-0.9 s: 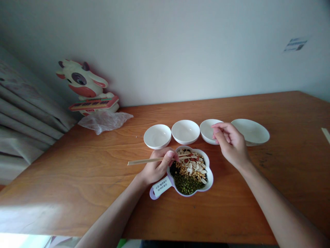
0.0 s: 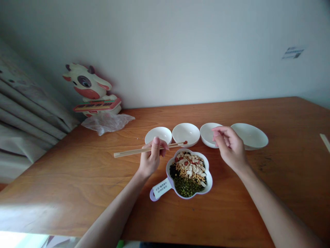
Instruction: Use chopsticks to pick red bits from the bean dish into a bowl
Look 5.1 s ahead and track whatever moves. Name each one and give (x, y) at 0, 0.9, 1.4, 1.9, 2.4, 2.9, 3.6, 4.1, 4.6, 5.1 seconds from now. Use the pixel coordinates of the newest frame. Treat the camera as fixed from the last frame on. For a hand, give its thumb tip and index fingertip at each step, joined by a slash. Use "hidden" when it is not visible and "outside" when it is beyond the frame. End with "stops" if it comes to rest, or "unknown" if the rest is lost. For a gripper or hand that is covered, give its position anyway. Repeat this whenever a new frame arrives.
wooden chopsticks: (150, 149) (154, 144) (163, 156) (165, 158) (164, 156) (164, 157) (164, 157) (163, 158) (167, 175) (162, 176)
left hand: (158, 137)/(168, 151) (164, 131)/(171, 146) (175, 146)/(178, 162) (180, 150)/(181, 164) (178, 148)/(179, 163) (178, 149)/(178, 165) (181, 152)/(178, 163) (179, 151)/(177, 164) (189, 165)/(179, 171) (185, 164)/(177, 169)

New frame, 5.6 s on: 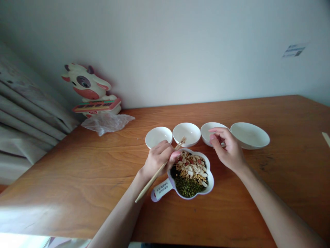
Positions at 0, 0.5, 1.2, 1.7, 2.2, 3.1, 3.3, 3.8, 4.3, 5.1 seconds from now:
wooden chopsticks: (161, 169) (164, 153) (160, 151) (160, 150) (162, 148) (160, 156) (163, 155) (164, 159) (167, 160) (164, 160)
left hand: (180, 153)/(176, 159) (177, 141)/(179, 151) (173, 141)/(170, 157) (167, 138)/(163, 155) (162, 133)/(165, 156) (168, 144)/(164, 160) (173, 144)/(169, 160) (178, 150)/(175, 165) (176, 149)/(179, 166) (173, 148)/(175, 166)

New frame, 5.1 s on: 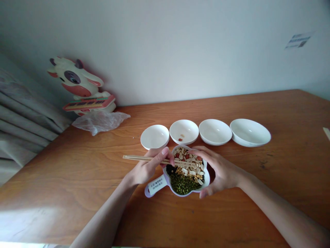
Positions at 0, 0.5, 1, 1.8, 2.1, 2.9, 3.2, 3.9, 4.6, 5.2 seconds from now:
wooden chopsticks: (160, 161) (159, 164) (160, 169) (162, 168) (163, 167) (164, 165) stops
left hand: (169, 148)/(171, 167) (171, 156)/(169, 170) (174, 162)/(169, 173) (175, 160)/(178, 173) (178, 161)/(177, 173) (179, 162)/(177, 170) (179, 162)/(177, 169) (178, 162)/(178, 167) (179, 170)/(181, 170) (176, 167)/(181, 164)

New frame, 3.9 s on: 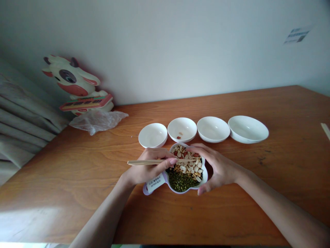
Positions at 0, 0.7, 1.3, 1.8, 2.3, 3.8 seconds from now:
wooden chopsticks: (162, 162) (161, 164) (161, 163) (158, 161) (154, 151) (155, 161)
pale peanut half: hidden hidden hidden (193, 160) (190, 137) (187, 134)
left hand: (176, 160)/(176, 164) (177, 168)/(179, 168) (174, 165)/(179, 162) (172, 161)/(175, 162) (166, 147)/(169, 145) (168, 163)/(173, 161)
right hand: (199, 196)/(186, 148) (199, 196)/(187, 147) (199, 196)/(186, 150) (200, 195)/(189, 143) (200, 196)/(196, 134) (200, 196)/(191, 139)

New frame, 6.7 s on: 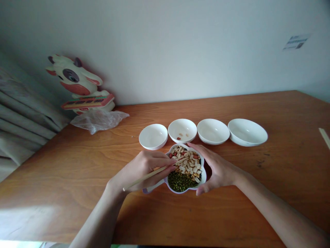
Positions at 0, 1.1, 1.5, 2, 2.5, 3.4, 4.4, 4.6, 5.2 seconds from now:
wooden chopsticks: (155, 173) (158, 183) (158, 198) (157, 195) (157, 178) (142, 153) (139, 164) (140, 165) (145, 163)
left hand: (175, 168)/(179, 172) (176, 169)/(176, 177) (176, 176)/(181, 174) (174, 173)/(180, 170) (171, 166)/(176, 167) (140, 137)/(147, 162) (157, 156)/(155, 167) (154, 153)/(154, 168) (161, 155)/(157, 168)

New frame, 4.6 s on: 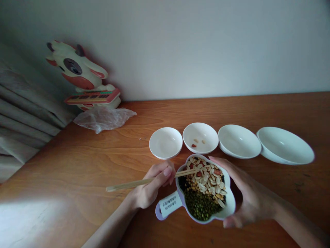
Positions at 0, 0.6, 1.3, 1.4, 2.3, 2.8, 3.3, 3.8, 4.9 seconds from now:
wooden chopsticks: (153, 180) (157, 177) (156, 177) (155, 181) (160, 175) (160, 179) (159, 188) (160, 184) (160, 183)
left hand: (170, 167)/(168, 183) (178, 170)/(171, 182) (177, 167)/(174, 181) (179, 169)/(176, 181) (183, 166)/(180, 179) (186, 168)/(184, 182) (192, 180)/(183, 187) (194, 184)/(184, 192) (182, 174)/(176, 187)
right hand: (226, 230)/(213, 159) (223, 225)/(210, 160) (221, 220)/(209, 160) (221, 219)/(209, 160) (221, 219)/(208, 161) (221, 219)/(207, 162) (220, 219)/(206, 165) (220, 218)/(205, 167) (223, 222)/(214, 153)

